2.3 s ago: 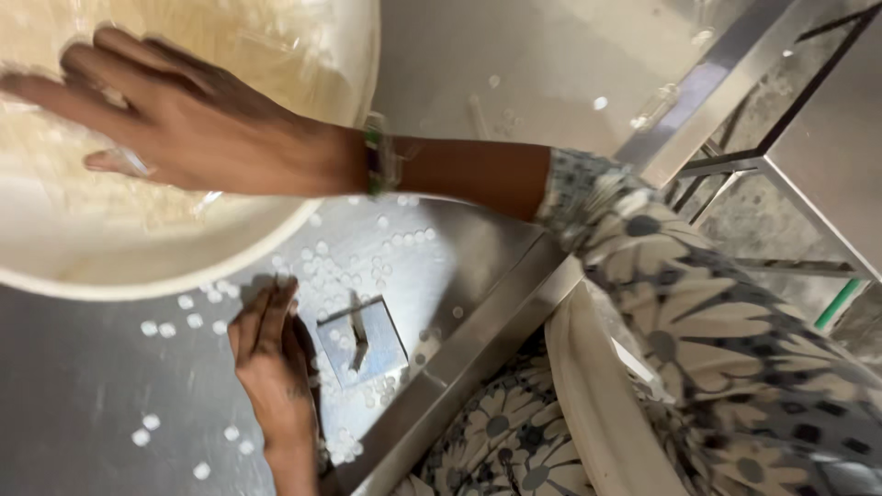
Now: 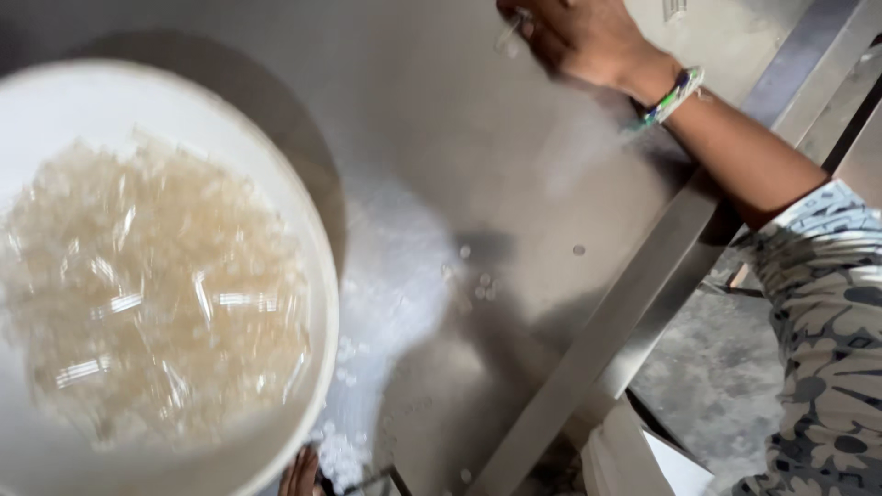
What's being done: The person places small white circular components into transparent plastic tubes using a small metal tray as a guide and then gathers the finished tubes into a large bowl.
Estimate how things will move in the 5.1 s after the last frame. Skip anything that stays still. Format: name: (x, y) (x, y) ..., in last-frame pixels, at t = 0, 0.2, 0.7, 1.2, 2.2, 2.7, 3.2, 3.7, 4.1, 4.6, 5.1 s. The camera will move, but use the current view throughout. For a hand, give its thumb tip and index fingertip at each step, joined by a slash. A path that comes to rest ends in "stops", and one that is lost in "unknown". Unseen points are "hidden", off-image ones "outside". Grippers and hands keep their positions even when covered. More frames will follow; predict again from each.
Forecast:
handful of empty clear tubes: (513, 33) (479, 81) (485, 124) (369, 301) outside stops
bunch of capped clear tubes: hidden hidden hidden hidden hidden hidden outside (356, 482) (367, 446) outside outside
left hand: (326, 466)/(319, 440) (337, 474)/(325, 445) (337, 456)/(284, 423) (316, 487)/(304, 454) outside/(355, 492) outside outside/(467, 463) outside/(362, 493) outside outside outside
right hand: (531, 38)/(505, 14) (485, 108)/(463, 84) outside (376, 345)/(335, 337) (384, 459)/(367, 451) outside outside (340, 417)/(304, 418) (363, 459)/(366, 433) outside outside

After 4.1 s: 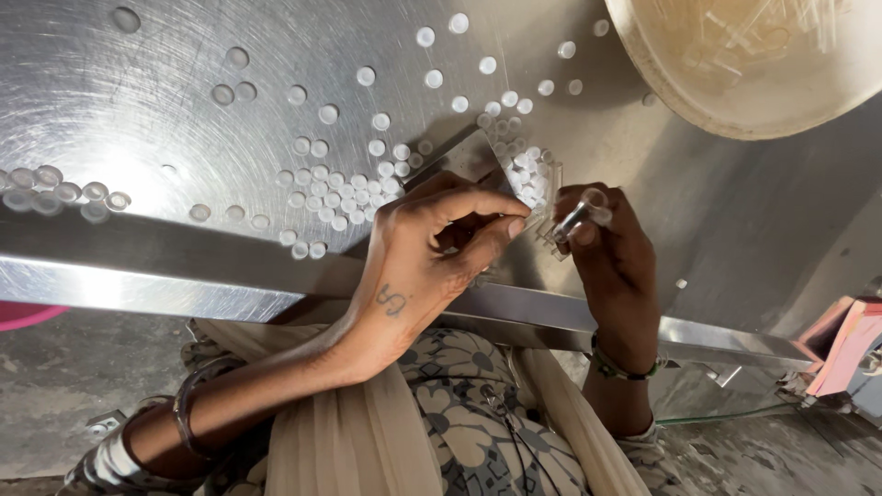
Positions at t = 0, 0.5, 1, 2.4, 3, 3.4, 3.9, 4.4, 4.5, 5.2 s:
bunch of capped clear tubes: (579, 216) (574, 272) (570, 250) (512, 224) (614, 221) (575, 200) (580, 261) (470, 206) (461, 208) (573, 217)
left hand: (510, 236)/(520, 216) (467, 214)/(476, 189) (479, 216)/(487, 178) (358, 274)/(377, 256) (477, 190)/(487, 179) (480, 234)/(496, 219) (460, 244)/(479, 208) (370, 252)/(401, 207) (371, 272)/(380, 227) (384, 258)/(419, 213)
right hand: (580, 219)/(570, 205) (532, 269)/(550, 243) (541, 247)/(555, 226) (486, 205)/(482, 197) (582, 211)/(599, 208) (544, 204)/(570, 185) (533, 252)/(548, 222) (478, 225)/(486, 191) (464, 218)/(478, 189) (546, 210)/(561, 205)

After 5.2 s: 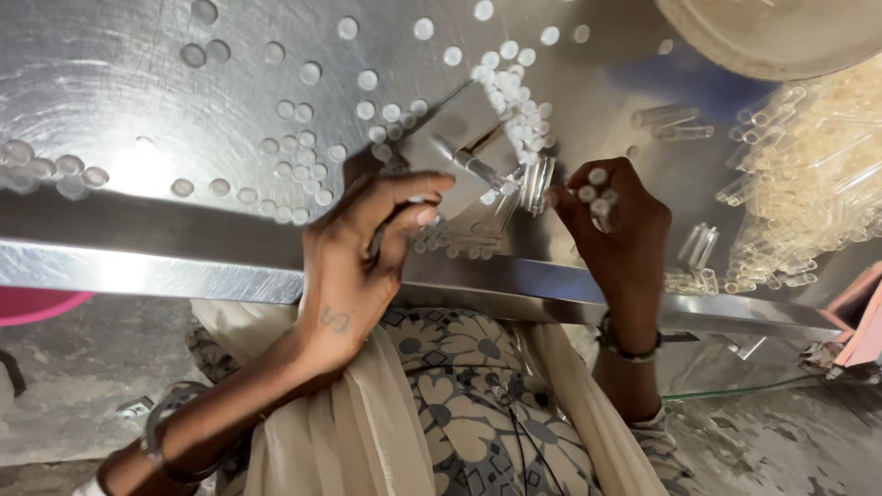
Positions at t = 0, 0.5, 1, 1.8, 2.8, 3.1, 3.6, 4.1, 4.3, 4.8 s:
large white bowl of tubes: (772, 32) (769, 39) (534, 13) (543, 32) stops
bunch of capped clear tubes: (598, 196) (644, 132) (710, 41) (553, 197) (514, 201) (548, 208) (555, 232) (642, 203) (657, 217) (632, 176)
left hand: (398, 243)/(433, 196) (448, 184)/(463, 170) (462, 188)/(478, 170) (495, 177)/(505, 153) (434, 201)/(451, 156) (390, 283)/(399, 237) (376, 250)/(403, 232) (518, 187)/(532, 167) (523, 186)/(533, 161) (520, 192)/(518, 174)
right hand: (569, 190)/(585, 184) (826, 53)/(801, 106) (664, 34)/(661, 29) (528, 192)/(552, 181) (490, 208)/(522, 193) (495, 201)/(521, 186) (522, 224)/(537, 217) (595, 199)/(605, 180) (602, 208)/(619, 190) (607, 171)/(613, 147)

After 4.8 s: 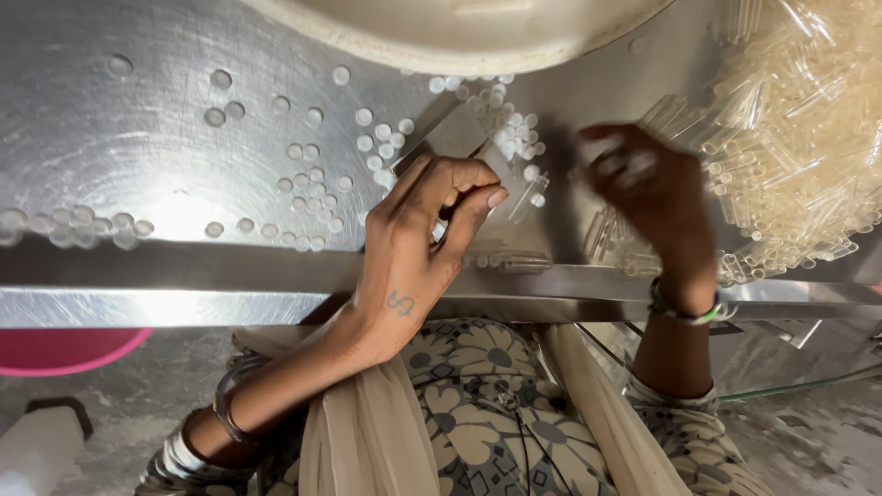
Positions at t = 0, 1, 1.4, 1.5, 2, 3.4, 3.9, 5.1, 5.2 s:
bunch of capped clear tubes: (627, 165) (653, 85) (609, 160) (611, 148) (614, 166) (553, 220) (530, 226) (560, 204) (574, 213)
left hand: (490, 196)/(485, 180) (377, 235)/(411, 194) (394, 200)/(403, 187) (415, 194)/(416, 182) (471, 214)/(487, 185) (385, 324)/(385, 319) (349, 301)/(371, 284) (469, 238)/(479, 224) (481, 243)/(495, 230)
right hand: (601, 164)/(603, 140) (648, 85)/(656, 57) (588, 159)/(606, 139) (582, 155)/(601, 127) (561, 164)/(588, 127) (506, 229)/(520, 216) (519, 256)/(540, 201) (544, 211)/(557, 175) (551, 219)/(567, 180)

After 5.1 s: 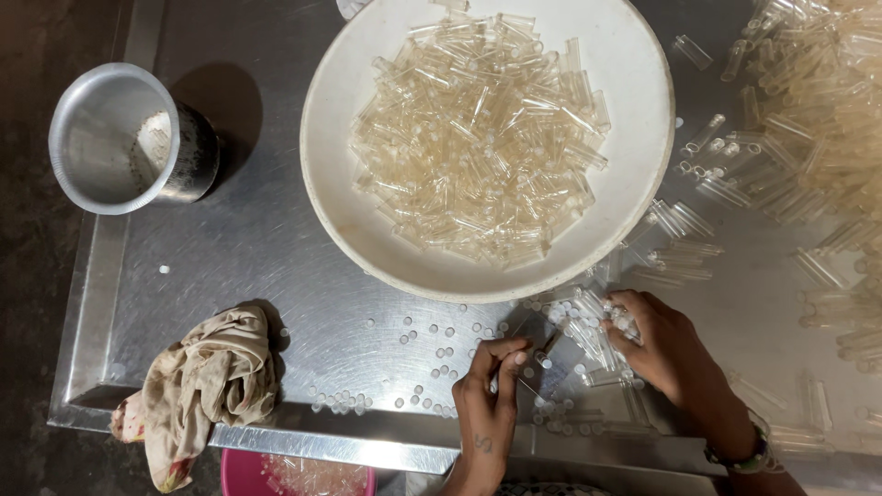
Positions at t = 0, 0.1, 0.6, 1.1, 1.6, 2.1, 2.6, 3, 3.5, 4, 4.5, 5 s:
bunch of capped clear tubes: (622, 320) (625, 324) (608, 357) (633, 362) (563, 374) (548, 390) hidden hidden hidden hidden hidden hidden
left hand: (515, 353)/(524, 344) (521, 355)/(531, 345) (536, 372)/(544, 364) (538, 381)/(549, 369) (530, 375)/(525, 352) (498, 386)/(488, 346) (477, 415)/(484, 373) (490, 432)/(495, 400) (495, 375)/(506, 363) (481, 333)/(480, 310) (521, 349)/(518, 324) (594, 409)/(549, 324)
right hand: (605, 328)/(611, 297) (603, 332)/(609, 299) (580, 379)/(571, 343) (598, 376)/(593, 348) (553, 399)/(538, 353) (544, 382)/(529, 358) (507, 260)/(538, 176) (658, 268)/(654, 256) (602, 289)/(585, 271) (607, 262)/(595, 242) (552, 356)/(541, 323) (565, 362)/(566, 321)

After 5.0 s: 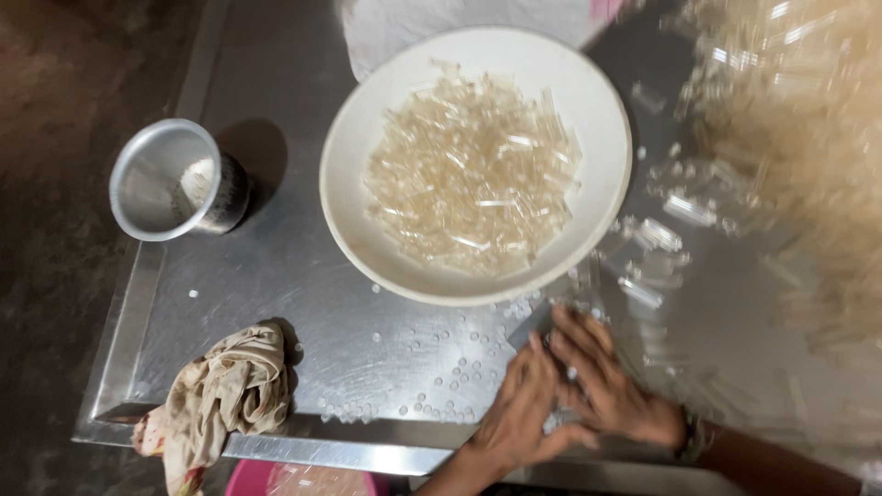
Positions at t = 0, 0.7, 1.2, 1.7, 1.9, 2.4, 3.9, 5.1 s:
left hand: (581, 424)/(535, 341) (557, 259)/(614, 229) (573, 165)/(627, 166) (415, 149)/(459, 155) (389, 157)/(432, 161) (419, 179)/(455, 174) (455, 150)/(485, 136) (463, 159)/(488, 135)
right hand: (551, 378)/(548, 336) (579, 286)/(567, 252) (532, 239)/(504, 206) (429, 156)/(385, 175) (400, 172)/(353, 187) (432, 178)/(380, 190) (452, 138)/(428, 109) (457, 164)/(427, 118)

